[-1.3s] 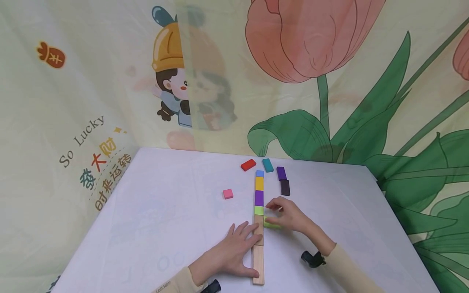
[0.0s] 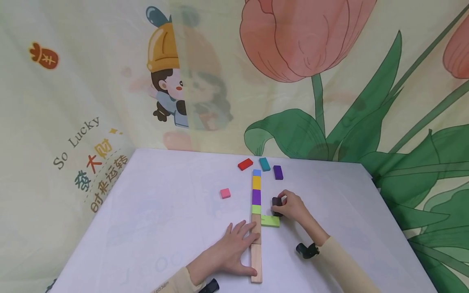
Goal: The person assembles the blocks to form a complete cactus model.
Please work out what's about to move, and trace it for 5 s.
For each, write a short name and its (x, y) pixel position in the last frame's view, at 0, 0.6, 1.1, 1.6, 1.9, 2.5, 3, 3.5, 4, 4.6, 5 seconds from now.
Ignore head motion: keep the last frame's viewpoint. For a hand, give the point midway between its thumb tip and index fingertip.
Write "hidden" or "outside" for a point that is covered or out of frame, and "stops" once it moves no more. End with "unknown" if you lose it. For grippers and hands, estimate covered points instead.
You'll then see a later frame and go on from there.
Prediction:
dark purple block: (278, 172) (278, 172) (277, 172) (278, 175) (277, 184) (278, 191) stops
left hand: (259, 255) (259, 255) (258, 255) (258, 255) (258, 255) (258, 255) (258, 255) (258, 255) (258, 255) (258, 237) (253, 183)
right hand: (275, 204) (277, 198) (280, 173) (277, 174) (276, 182) (275, 190) (274, 190) (276, 187) (274, 200) stops

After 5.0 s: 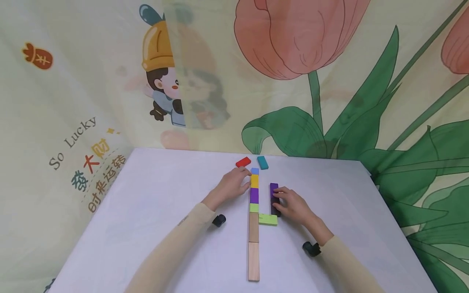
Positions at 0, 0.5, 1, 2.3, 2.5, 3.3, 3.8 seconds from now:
teal block: (262, 162) (262, 162) (262, 162) (237, 198) (235, 209) (239, 206) (242, 204)
left hand: (250, 182) (254, 177) (257, 167) (240, 198) (238, 211) (237, 207) (240, 205)

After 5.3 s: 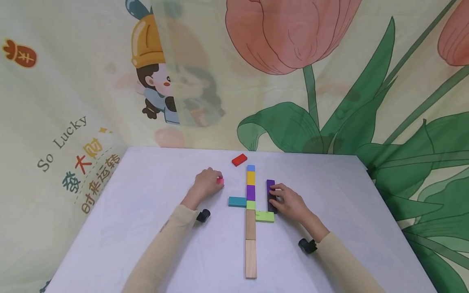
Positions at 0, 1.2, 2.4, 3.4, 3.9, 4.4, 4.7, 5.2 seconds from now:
red block: (240, 160) (233, 169) (232, 187) stops
small pink block: (220, 181) (218, 182) hidden hidden (216, 181) (220, 175) (229, 175) (231, 175)
left hand: (221, 182) (232, 160) (234, 182) (231, 185) (216, 177) (221, 172) (229, 171) (233, 172)

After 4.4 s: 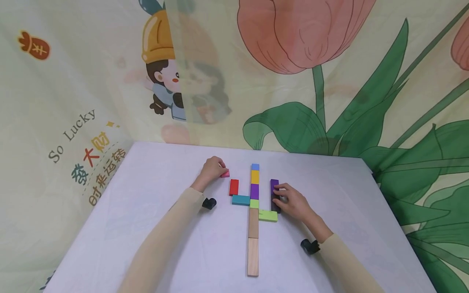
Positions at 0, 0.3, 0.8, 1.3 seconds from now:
small pink block: (225, 173) (233, 173) stops
left hand: (225, 170) (234, 169) (237, 171) (236, 173)

